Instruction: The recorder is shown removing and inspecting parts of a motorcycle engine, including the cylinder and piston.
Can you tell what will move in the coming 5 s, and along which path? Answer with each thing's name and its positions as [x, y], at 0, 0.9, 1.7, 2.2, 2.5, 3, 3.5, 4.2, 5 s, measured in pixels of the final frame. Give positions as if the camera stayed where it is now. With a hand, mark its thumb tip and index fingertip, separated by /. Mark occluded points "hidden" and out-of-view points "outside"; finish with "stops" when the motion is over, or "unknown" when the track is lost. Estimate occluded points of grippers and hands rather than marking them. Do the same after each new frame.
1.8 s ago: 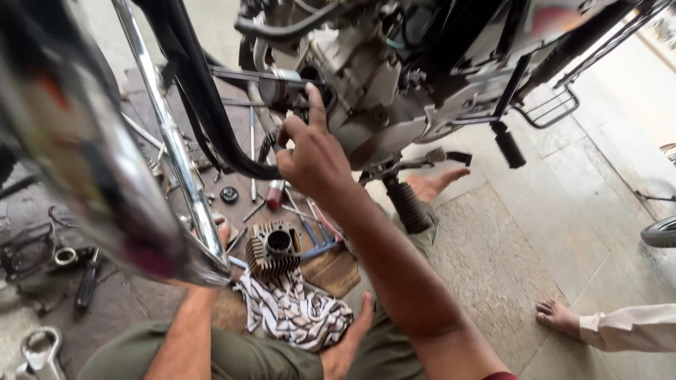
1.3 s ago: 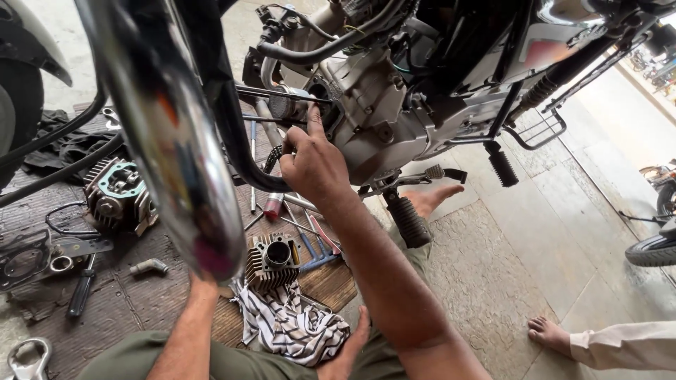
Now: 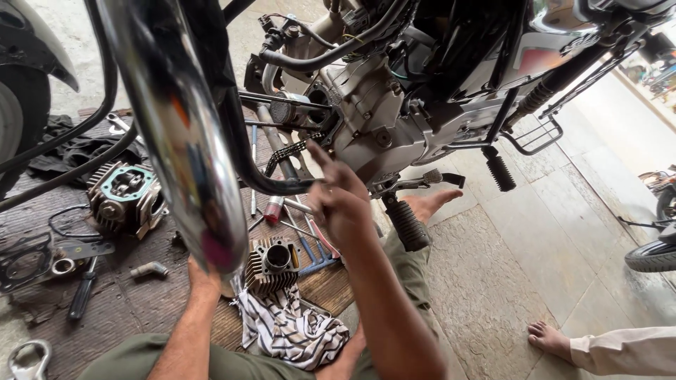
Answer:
striped white cloth rag: [289, 327] [289, 327] [268, 327] [259, 337] [251, 336] [270, 330] [273, 329] [279, 324] [280, 324]
left hand: [204, 237]/[205, 232] [227, 236]/[221, 232] [229, 239]/[222, 238] [226, 236]/[223, 235] [228, 239]/[226, 236] [228, 238]/[225, 235] [229, 239]/[226, 239] stops
right hand: [320, 201]/[319, 201] [297, 336]/[302, 309] [302, 329]/[313, 315] [307, 333]/[308, 323] [305, 323]/[304, 309] [311, 339]/[310, 331] [315, 311]/[317, 304] [325, 300]/[326, 292] [313, 314]/[314, 304]

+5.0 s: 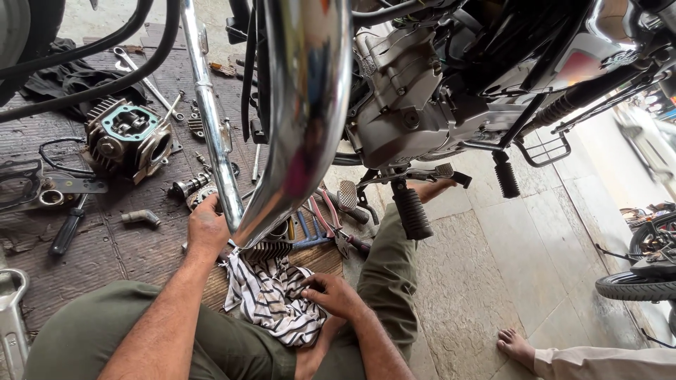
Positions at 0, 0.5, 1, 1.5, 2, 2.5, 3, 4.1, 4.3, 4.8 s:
striped white cloth rag: [272, 299] [273, 299] [272, 297] [274, 297] [278, 298] [278, 298] [278, 298] [278, 298] [278, 298] [262, 290]
left hand: [236, 207]/[231, 206] [233, 205]/[230, 207] [239, 204]/[230, 206] [239, 201]/[234, 208] [241, 201]/[234, 201] [240, 201]/[236, 199] [237, 200]/[235, 198] [238, 200]/[234, 197] [242, 203]/[235, 200] [222, 206]/[218, 203]
right hand: [303, 294]/[305, 284] [295, 299]/[295, 290] [292, 299]/[293, 289] [297, 294]/[296, 283] [361, 78]/[354, 48] [343, 70]/[334, 47] [358, 62]/[350, 47] [346, 156]/[346, 139] [321, 267]/[321, 253] [282, 310]/[283, 293]

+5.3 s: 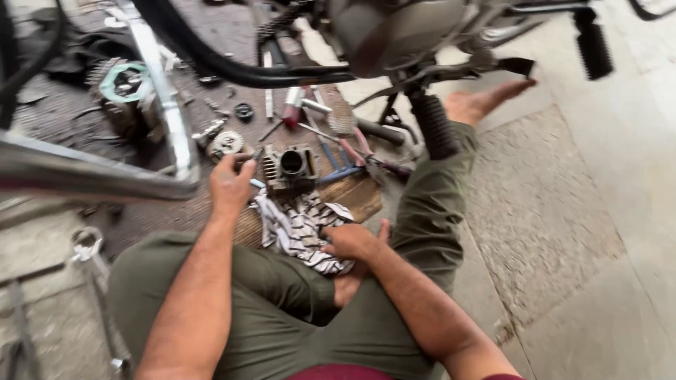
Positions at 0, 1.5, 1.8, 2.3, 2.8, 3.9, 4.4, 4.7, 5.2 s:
striped white cloth rag: [304, 230] [308, 231] [311, 227] [306, 226] [320, 230] [302, 223] [308, 223] [322, 237] [294, 221]
red-handled long-nose pliers: hidden hidden hidden hidden hidden outside outside outside [304, 265]
left hand: [250, 162]/[244, 157] [271, 183]/[266, 178] [330, 232]/[316, 199] [326, 244]/[304, 191] [317, 217]/[310, 195] [311, 220]/[302, 211] [311, 214]/[298, 205] [327, 220]/[317, 200] [288, 211]/[341, 209]
right hand: [324, 254]/[327, 238] [323, 243]/[324, 233] [327, 216]/[324, 216] [315, 220]/[314, 206] [335, 198]/[327, 198] [408, 198]/[404, 182] outside outside [334, 242]/[341, 181]

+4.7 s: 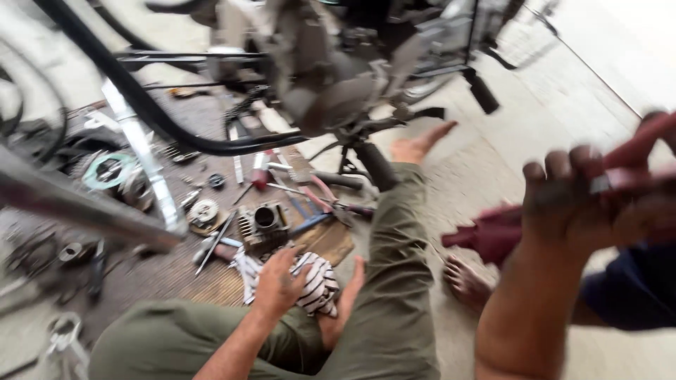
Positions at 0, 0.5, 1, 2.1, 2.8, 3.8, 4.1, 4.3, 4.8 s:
red-handled long-nose pliers: [607, 177] [282, 291] [275, 215] [249, 136] [260, 136] [252, 123] stops
metal engine piston: hidden [210, 70] [210, 70] [210, 70] [210, 70] [217, 82] stops
left hand: [306, 265]/[295, 248] [266, 255]/[314, 246] [288, 211]/[228, 171] [260, 237]/[245, 201] [223, 94]/[182, 89] [199, 80]/[200, 82] [203, 80]/[200, 83] [203, 80]/[201, 84] [201, 82]/[190, 84]
right hand: [656, 220]/[625, 144] [310, 273]/[309, 221] [337, 299]/[305, 223] [252, 175]/[251, 159] [262, 180]/[264, 159] [261, 172]/[265, 152] [260, 171]/[261, 148] [259, 169]/[261, 148] [267, 174]/[272, 151]

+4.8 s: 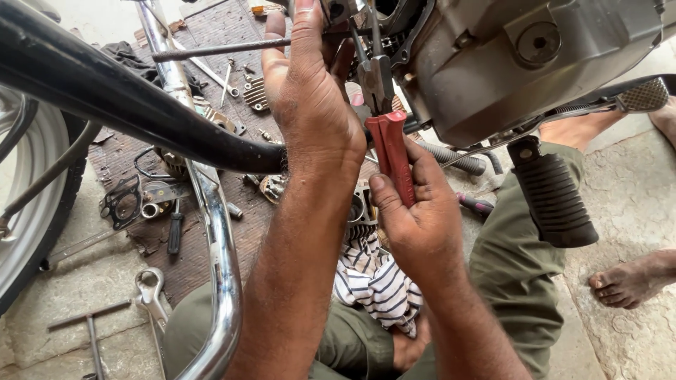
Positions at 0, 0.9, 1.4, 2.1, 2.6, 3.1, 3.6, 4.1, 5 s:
striped white cloth rag: [376, 283] [376, 283] [376, 283] [376, 283] [376, 283] [376, 283] [376, 283] [376, 283] [347, 267]
red-handled long-nose pliers: [384, 116] [380, 110] [385, 109] outside outside outside outside hidden hidden
metal engine piston: [334, 14] [331, 13] [330, 15] outside outside outside outside outside outside
left hand: [307, 13]/[287, 4] [304, 13]/[288, 5] [301, 8]/[293, 0] outside outside outside outside outside [258, 1]/[290, 7]
right hand: [378, 181]/[391, 139] [380, 176]/[394, 133] [390, 177]/[399, 128] outside outside outside outside outside [350, 292]/[354, 275]

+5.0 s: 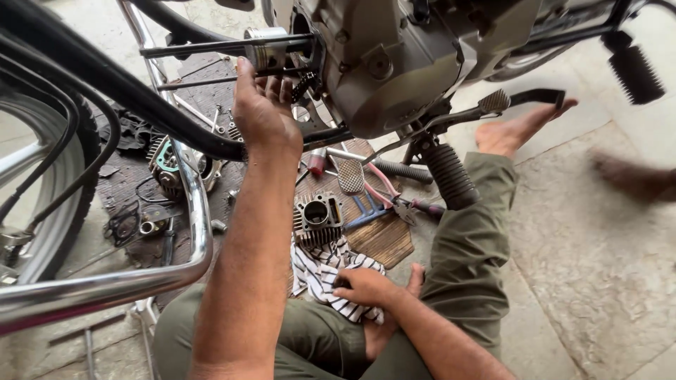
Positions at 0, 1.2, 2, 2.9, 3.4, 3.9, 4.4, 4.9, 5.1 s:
striped white cloth rag: [333, 277] [340, 278] [352, 276] [359, 291] [364, 272] [358, 272] [355, 276] stops
metal engine piston: [267, 51] [266, 48] [252, 50] [250, 48] [247, 54] [260, 48] [274, 56] [270, 49] [270, 49]
left hand: [241, 60]/[262, 62] [242, 64]/[255, 57] [255, 74]/[234, 56] [234, 61]/[229, 64] [205, 63]/[187, 62] [245, 46]/[222, 62] [249, 53]/[239, 63] [249, 51]/[230, 68] [246, 53]/[235, 57]
right hand: [336, 296]/[340, 283] [341, 285]/[343, 279] [341, 276]/[344, 278] [339, 282]/[340, 282] [350, 275]/[348, 271] [344, 279]/[341, 276] stops

